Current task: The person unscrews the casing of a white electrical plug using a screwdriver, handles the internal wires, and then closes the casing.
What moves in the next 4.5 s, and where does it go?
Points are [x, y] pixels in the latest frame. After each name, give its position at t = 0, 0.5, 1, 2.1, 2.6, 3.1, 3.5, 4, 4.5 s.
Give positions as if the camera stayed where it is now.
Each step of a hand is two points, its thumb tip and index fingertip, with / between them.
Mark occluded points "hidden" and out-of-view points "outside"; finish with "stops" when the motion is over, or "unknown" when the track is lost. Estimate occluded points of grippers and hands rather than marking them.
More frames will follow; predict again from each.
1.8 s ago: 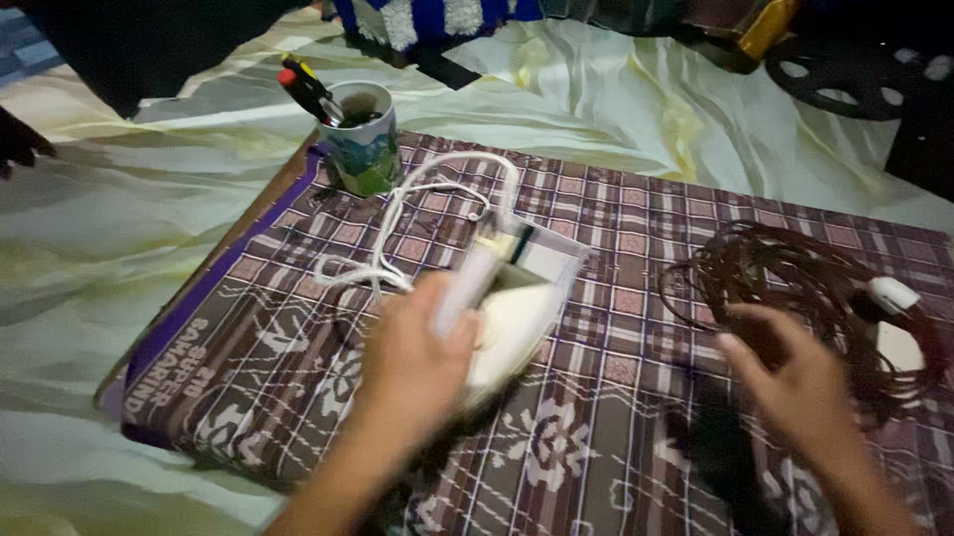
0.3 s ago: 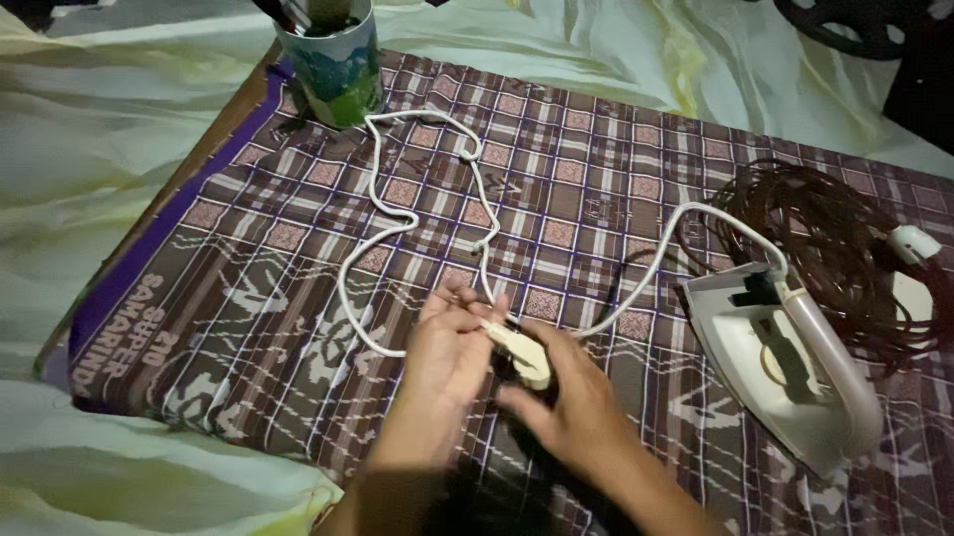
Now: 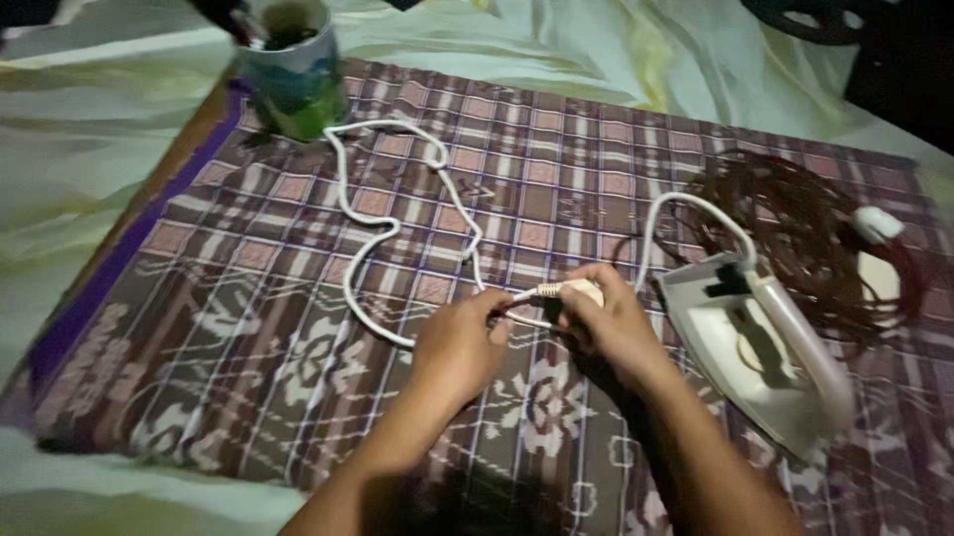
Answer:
white electrical plug on cord: [578, 293] [585, 254] [556, 233] [540, 240] [547, 241] [554, 255] [542, 276] [540, 268] [540, 263]
green and blue printed cup of tools: [292, 71] [292, 71] [292, 71] [292, 71] [292, 71] [292, 71] [290, 81] [407, 87] [445, 82]
yellow and black screwdriver: [225, 3] [225, 3] [225, 3] [225, 3] [225, 3] [225, 3] [220, 10] outside [410, 7]
left hand: [509, 329]/[507, 300] [575, 279]/[570, 252] [562, 261]/[553, 217] [548, 256]/[548, 212] [552, 263]/[551, 212] [449, 190]/[415, 156] [299, 102]/[246, 59] [404, 113]/[366, 76] [436, 93]/[401, 59]
right hand: [565, 291]/[568, 285] [610, 242]/[581, 258] [561, 270]/[564, 238] [551, 283]/[559, 271] [553, 282]/[559, 270] [567, 289]/[566, 279] [552, 305]/[557, 297] [550, 298]/[556, 298] [546, 290]/[552, 278]

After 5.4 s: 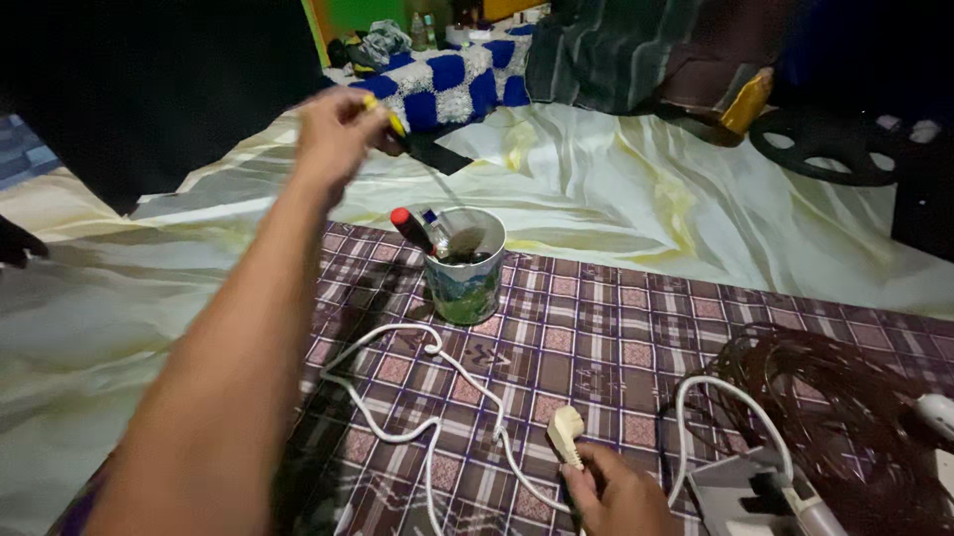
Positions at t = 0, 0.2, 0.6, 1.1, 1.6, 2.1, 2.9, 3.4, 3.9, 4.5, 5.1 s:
white electrical plug on cord: [565, 429] [566, 431] [565, 425] [563, 417] [593, 438] [591, 450] [591, 444] [590, 441] [591, 433] [596, 441] [576, 419]
yellow and black screwdriver: [405, 146] [376, 78] [644, 429] [679, 425] [651, 440] [649, 451] [647, 450] [644, 450] [641, 442] [640, 439] [631, 438]
left hand: [387, 109]/[383, 101] [324, 52]/[317, 31] [586, 445]/[577, 414] [574, 440]/[555, 408] [571, 453]/[594, 423] [578, 453]/[603, 429] [576, 453]/[601, 425] [572, 449]/[597, 420] [572, 445]/[583, 405] [577, 452]/[589, 415] [554, 415]/[558, 394]
right hand: [569, 473]/[578, 448] [570, 472]/[583, 450] [618, 428]/[616, 390] [664, 430]/[650, 404] [618, 455]/[614, 438] [606, 462]/[607, 444] [608, 459]/[608, 440] [607, 461]/[606, 440] [615, 459]/[611, 422] [617, 452]/[609, 427] [608, 455]/[606, 438]

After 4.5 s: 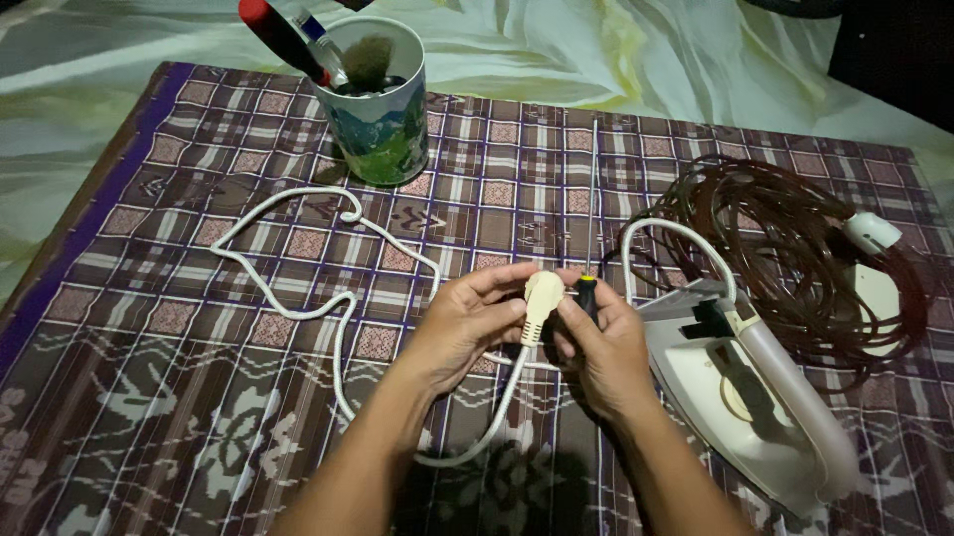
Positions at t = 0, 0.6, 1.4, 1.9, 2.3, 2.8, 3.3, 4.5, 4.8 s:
white electrical plug on cord: [543, 293] [522, 277] [524, 271] [522, 272] [521, 271] [519, 271] [520, 269] [530, 282] [534, 286]
yellow and black screwdriver: [587, 277] [578, 282] [582, 278] [557, 290] [550, 292] [549, 294] [549, 292] [578, 283] [577, 283]
left hand: [523, 305]/[535, 271] [499, 274]/[502, 256] [499, 270]/[502, 256] [521, 296]/[515, 245] [520, 297]/[515, 246] [519, 293]/[515, 245] [519, 294]/[514, 244] [527, 304]/[530, 252] [531, 310]/[529, 255]
right hand: [563, 301]/[555, 280] [554, 308]/[552, 294] [565, 302]/[557, 284] [547, 316]/[541, 321] [539, 316]/[532, 315] [539, 318]/[533, 319] [538, 319]/[530, 317] [559, 298]/[553, 308] [558, 296]/[552, 307]

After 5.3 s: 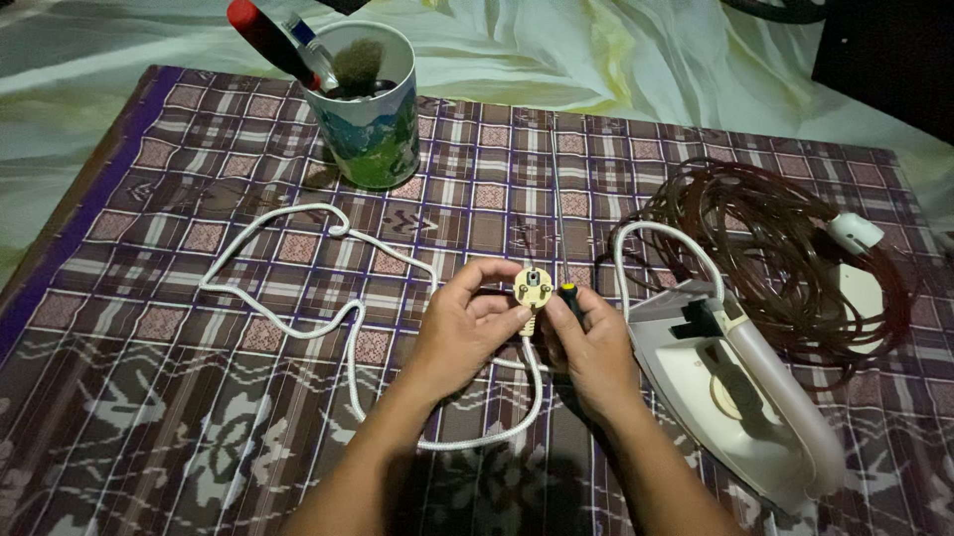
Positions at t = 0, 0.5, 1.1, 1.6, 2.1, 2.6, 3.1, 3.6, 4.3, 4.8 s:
white electrical plug on cord: [532, 289] [532, 289] [525, 281] [506, 274] [490, 248] [475, 240] [478, 258] [446, 201] [437, 210] [407, 230]
yellow and black screwdriver: [568, 286] [566, 285] [565, 287] [581, 290] [569, 298] [539, 308] [550, 303] [536, 277] [590, 291] [635, 245]
left hand: [526, 313]/[520, 273] [523, 308]/[519, 271] [515, 301]/[509, 253] [501, 284]/[492, 246] [478, 270]/[469, 223] [480, 273]/[438, 219] [508, 295]/[512, 265] [458, 265]/[443, 236] [421, 255]/[437, 238] [377, 229]/[413, 248]
right hand: [551, 301]/[545, 308] [552, 299]/[543, 309] [551, 302]/[541, 307] [532, 319]/[545, 310] [532, 330]/[545, 324] [523, 343]/[526, 328] [539, 325]/[537, 314] [541, 304]/[555, 276] [603, 309]/[610, 288] [696, 244]/[713, 225]

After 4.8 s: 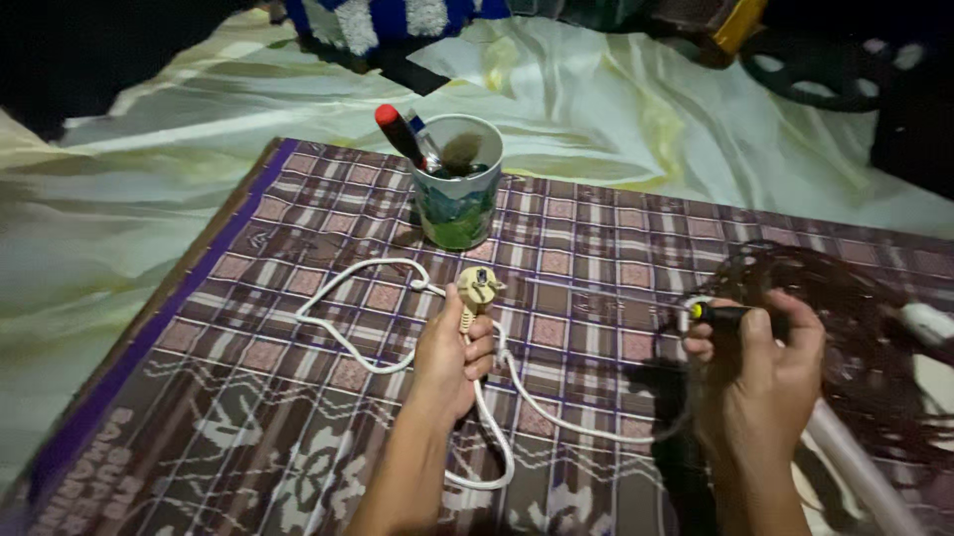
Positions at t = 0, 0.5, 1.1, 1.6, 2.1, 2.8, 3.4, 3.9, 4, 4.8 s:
white electrical plug on cord: [475, 287] [494, 302] [505, 303] [515, 305] [510, 304] [516, 307] [513, 306] [509, 304] [505, 304] [491, 336]
yellow and black screwdriver: [695, 310] [692, 336] [699, 334] [697, 337] [685, 344] [689, 347] [683, 353] [677, 349] [671, 348] [646, 350]
left hand: [449, 286]/[480, 303] [467, 292]/[495, 311] [484, 294]/[515, 302] [499, 297]/[522, 295] [494, 297]/[516, 293] [497, 299]/[520, 292] [495, 298]/[518, 292] [492, 297]/[515, 291] [488, 298]/[513, 294] [525, 335]/[525, 337]
right hand: [757, 312]/[773, 294] [740, 347]/[789, 345] [744, 343]/[792, 333] [735, 354]/[782, 329] [752, 347]/[746, 334] [758, 343]/[753, 333] [748, 338]/[736, 335] [740, 362]/[734, 347] [722, 354]/[725, 350] [695, 353]/[710, 325]

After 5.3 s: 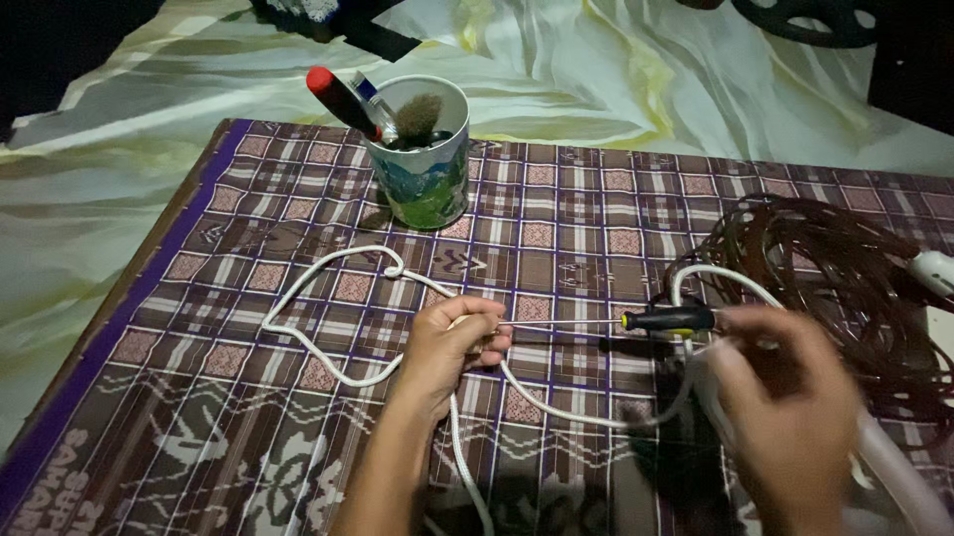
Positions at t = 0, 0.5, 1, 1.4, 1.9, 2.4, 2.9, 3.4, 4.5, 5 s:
white electrical plug on cord: [464, 322] [460, 318] [457, 317] [451, 315] [465, 325] [469, 292] [476, 309] [480, 315] [472, 311] [471, 312]
yellow and black screwdriver: [625, 320] [618, 311] [616, 309] [614, 312] [630, 313] [631, 299] [631, 312] [634, 308] [626, 305] [622, 305]
left hand: [493, 316]/[503, 311] [488, 311]/[496, 303] [487, 311]/[495, 302] [477, 307]/[483, 296] [470, 317]/[484, 284] [478, 303]/[474, 270] [478, 323]/[478, 282] [472, 329]/[477, 291] [465, 327]/[471, 291] [462, 328]/[470, 291]
right hand: [706, 342]/[732, 317] [744, 350]/[759, 331] [747, 342]/[755, 332] [700, 299]/[691, 284] [691, 302]/[680, 300] [687, 300]/[679, 293] [685, 303]/[681, 305] [689, 315]/[688, 291] [681, 294]/[676, 289] [664, 304]/[677, 281]

